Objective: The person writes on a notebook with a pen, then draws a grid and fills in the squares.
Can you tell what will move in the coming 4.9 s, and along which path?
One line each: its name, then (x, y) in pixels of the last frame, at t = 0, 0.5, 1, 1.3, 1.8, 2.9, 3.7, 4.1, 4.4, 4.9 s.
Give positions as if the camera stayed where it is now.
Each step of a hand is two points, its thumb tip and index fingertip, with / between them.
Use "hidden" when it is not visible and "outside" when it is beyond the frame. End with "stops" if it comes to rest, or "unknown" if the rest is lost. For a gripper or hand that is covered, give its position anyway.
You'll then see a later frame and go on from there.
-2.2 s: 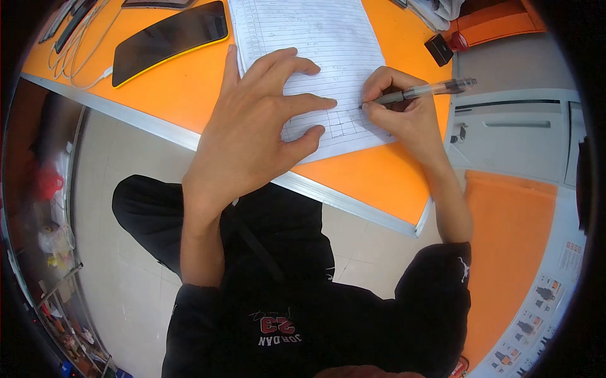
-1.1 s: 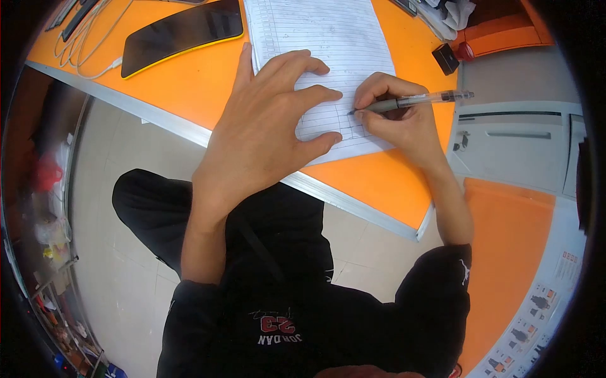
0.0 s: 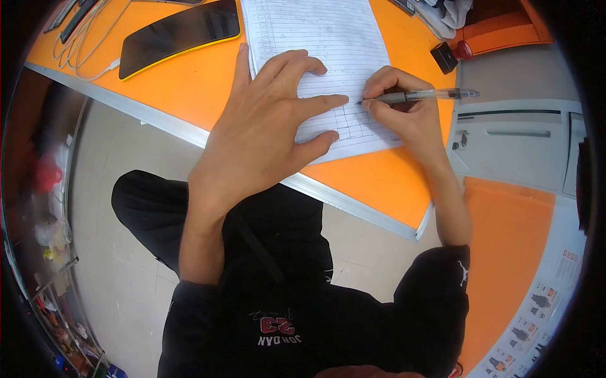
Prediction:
white lined notebook: (320, 66) (321, 67) (321, 64) (320, 72) (300, 90) (329, 83) (315, 101) (304, 115) (298, 115) (299, 114)
clear pen with grey grip: (418, 95) (416, 96) (423, 90) (428, 91) (408, 41) (425, 10) (446, 146) (435, 173) (422, 174) (418, 173)
left hand: (323, 130)/(335, 103) (324, 130)/(333, 104) (324, 130)/(333, 100) (342, 154)/(347, 112) (333, 125)/(345, 79) (335, 128)/(390, 96) (337, 134)/(379, 106) (329, 172)/(377, 126) (327, 168)/(374, 133) (325, 165)/(370, 134)
right hand: (367, 107)/(369, 101) (364, 111)/(367, 105) (373, 104)/(374, 97) (378, 92)/(383, 82) (376, 6)/outside outside (404, 143)/(410, 136) (381, 172)/(390, 159) (366, 169)/(375, 158) (363, 167)/(370, 156)

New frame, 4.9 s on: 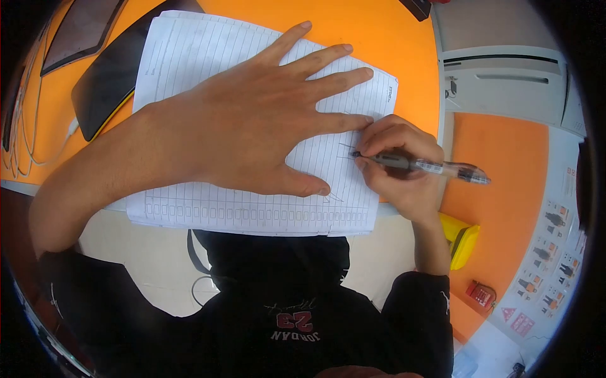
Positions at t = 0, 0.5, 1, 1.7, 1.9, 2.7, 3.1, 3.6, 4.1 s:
white lined notebook: (267, 128) (268, 128) (265, 128) (263, 129) (263, 130) (302, 168) (297, 158) stops
clear pen with grey grip: (420, 165) (421, 164) (422, 164) (420, 164) (419, 163) (439, 126) (424, 104) (415, 103) (416, 105)
left hand: (315, 177)/(357, 127) (316, 178)/(358, 127) (317, 179)/(357, 127) (316, 179)/(359, 126) (316, 179)/(360, 117) (313, 131)/(288, 76) (323, 134)/(340, 69) (303, 112)/(322, 57) (318, 129)/(339, 65)
right hand: (357, 168)/(363, 156) (358, 167)/(364, 155) (358, 173)/(364, 160) (356, 163)/(362, 152) (356, 163)/(363, 151) (383, 110)/(386, 98) (360, 100)/(363, 87) (351, 101)/(354, 87) (351, 105)/(351, 95)

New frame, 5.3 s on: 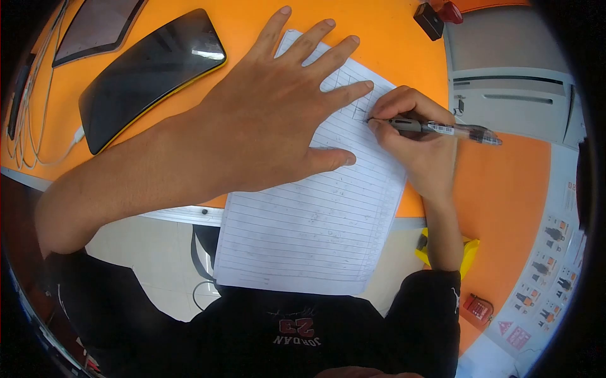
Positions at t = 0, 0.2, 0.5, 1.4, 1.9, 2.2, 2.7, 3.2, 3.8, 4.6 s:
left hand: (317, 124)/(339, 74) (319, 126)/(341, 74) (320, 134)/(342, 80) (325, 132)/(348, 76) (330, 137)/(354, 79) (323, 127)/(345, 74) (308, 126)/(330, 74) unknown
right hand: (372, 126)/(378, 120) (373, 126)/(379, 120) (373, 124)/(378, 117) (373, 117)/(376, 108) (367, 119)/(371, 108) (367, 119)/(369, 109) (367, 124)/(370, 114) (368, 124)/(371, 116) (373, 121)/(378, 117) (375, 119)/(378, 112)

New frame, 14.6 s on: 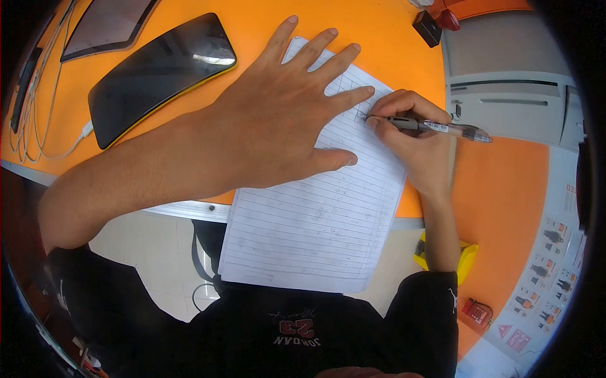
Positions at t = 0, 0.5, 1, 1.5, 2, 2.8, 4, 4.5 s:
white lined notebook: (313, 173) (313, 172) (306, 175) (292, 185) (303, 168) (295, 166) hidden hidden
clear pen with grey grip: (429, 126) (429, 126) (441, 145) (447, 187) (451, 201) (434, 187) stops
left hand: (344, 150)/(362, 93) (344, 150)/(361, 92) (341, 147)/(355, 85) (319, 161)/(363, 132) (347, 200)/(385, 152) (344, 204)/(380, 151) unknown
right hand: (372, 123)/(374, 116) (371, 123)/(375, 115) (389, 146)/(391, 139) (396, 181)/(407, 174) (400, 193)/(410, 184) (380, 187)/(389, 177) (381, 182)/(388, 172) (383, 180)/(388, 169)

